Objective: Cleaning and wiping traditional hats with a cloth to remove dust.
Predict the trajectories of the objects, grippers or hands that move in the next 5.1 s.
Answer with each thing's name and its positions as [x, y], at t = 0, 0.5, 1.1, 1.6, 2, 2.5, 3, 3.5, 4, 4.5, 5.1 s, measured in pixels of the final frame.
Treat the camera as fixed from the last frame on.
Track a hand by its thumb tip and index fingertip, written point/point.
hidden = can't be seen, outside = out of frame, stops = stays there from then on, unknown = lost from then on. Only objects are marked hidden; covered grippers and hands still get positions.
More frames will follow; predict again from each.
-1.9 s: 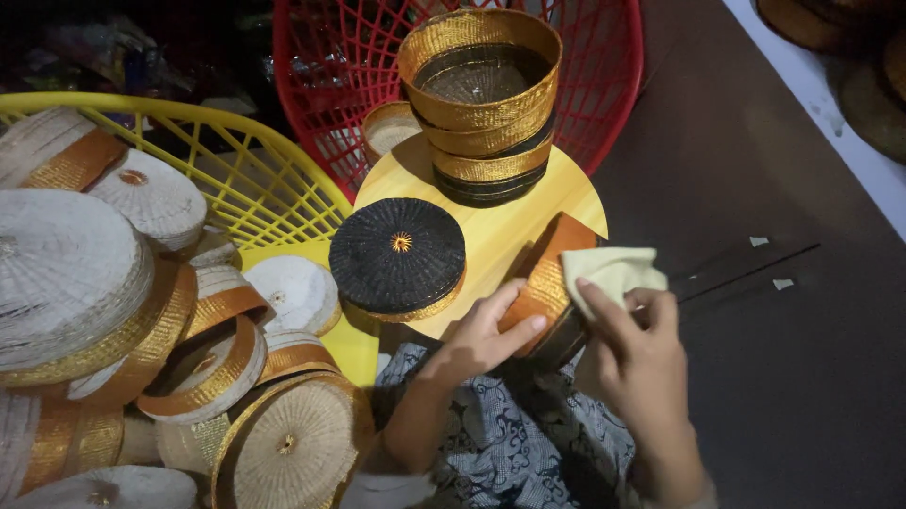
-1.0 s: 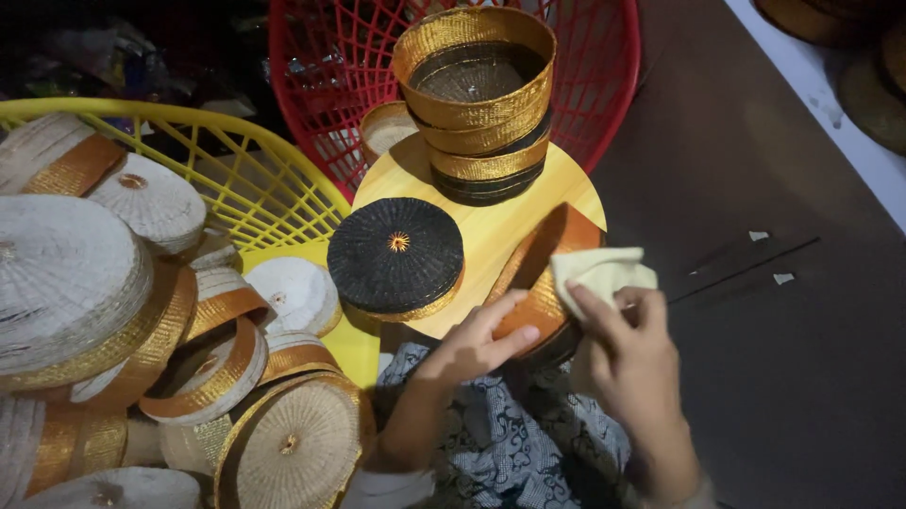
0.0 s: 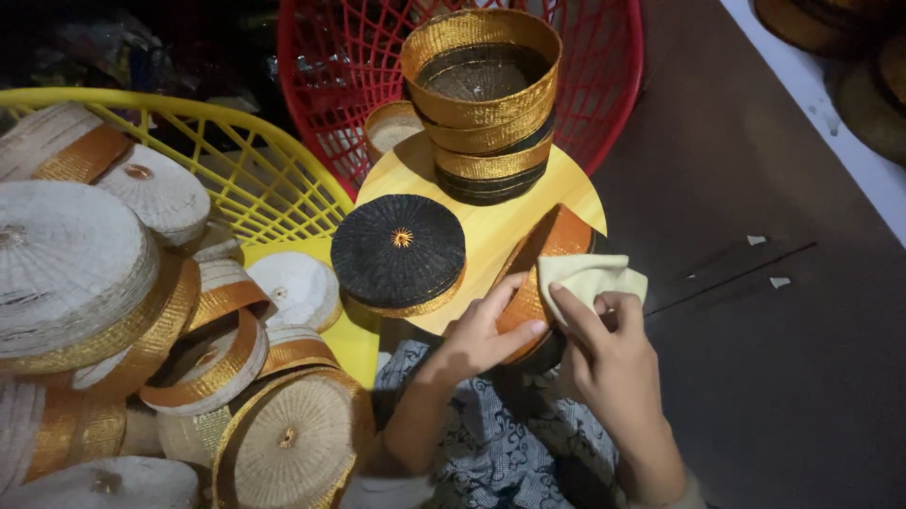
black woven hat with gold band: [549, 288] [531, 281] [508, 261] [497, 262] [506, 284] [468, 306] [451, 296] [488, 304] [509, 286] [531, 274] [528, 289]
pale yellow cloth: [590, 286] [565, 276] [539, 225] [528, 211] [518, 231] [500, 227] [482, 219] [513, 222] [544, 222] [567, 222] [572, 233]
left hand: [543, 327]/[538, 278] [521, 308]/[515, 260] [495, 287]/[485, 234] [472, 276]/[481, 212] [450, 261]/[465, 212] [399, 244]/[425, 223] [377, 247]/[407, 218] [433, 264]/[464, 224] [488, 284]/[497, 228] [518, 307]/[523, 244] [529, 304]/[533, 251]
right hand: [571, 339]/[558, 289] [551, 327]/[527, 280] [513, 261]/[497, 224] [507, 256]/[489, 218] [531, 287]/[483, 268] [460, 295]/[448, 258] [439, 281]/[433, 253] [499, 284]/[472, 256] [565, 288]/[509, 256] [604, 282]/[541, 254] [599, 283]/[542, 257]

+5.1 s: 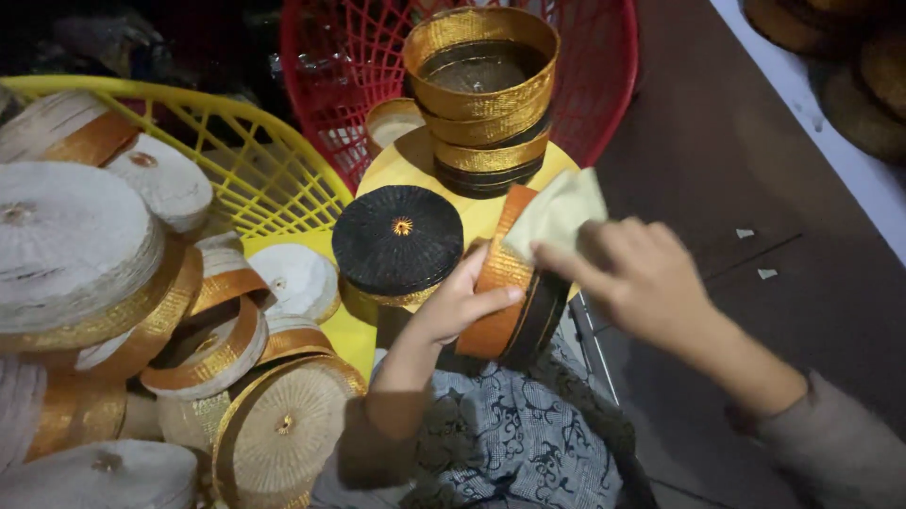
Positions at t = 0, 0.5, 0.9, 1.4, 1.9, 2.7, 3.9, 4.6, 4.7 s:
black woven hat with gold band: [520, 280] [502, 286] [513, 285] [514, 290] [529, 292] [523, 244] [531, 258] [489, 284] [476, 275]
pale yellow cloth: [561, 222] [526, 233] [535, 228] [551, 243] [568, 246] [562, 235] [583, 235] [560, 202] [557, 225]
left hand: [520, 294]/[524, 243] [499, 302]/[502, 250] [504, 316]/[506, 262] [512, 322]/[520, 255] [532, 321]/[537, 263] [533, 292]/[529, 244] [529, 322]/[537, 279] [451, 312]/[455, 258] [419, 291]/[424, 244]
right hand: [587, 271]/[532, 246] [555, 285]/[503, 260] [549, 281]/[508, 256] [565, 299]/[531, 262] [590, 308]/[555, 263] [574, 298]/[545, 259] [589, 286]/[566, 245] [566, 243]/[551, 202] [554, 234]/[553, 201]

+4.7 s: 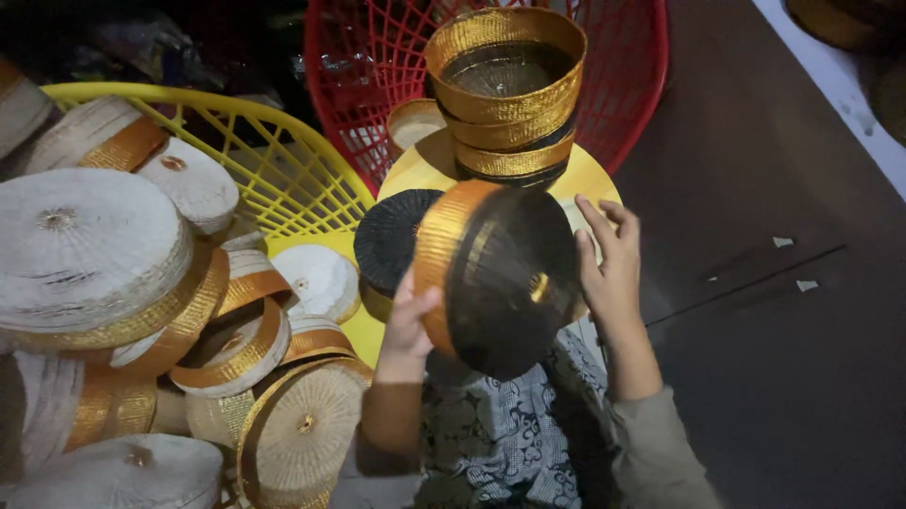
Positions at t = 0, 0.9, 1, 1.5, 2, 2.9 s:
black woven hat with gold band: [498, 277] [408, 208] [407, 218] [413, 219] [420, 237] [439, 228]
pale yellow cloth: [582, 226] [568, 256] stops
left hand: [440, 294]/[445, 245] [324, 232]/[321, 204] [325, 228]/[319, 200] [340, 211]/[328, 189] [353, 226]/[345, 206] [369, 232]/[367, 214]
right hand: [579, 236]/[579, 201] [489, 237]/[508, 186] [478, 252]/[498, 198] [477, 269]/[497, 225] [491, 253]/[502, 220] [511, 230]/[515, 207]

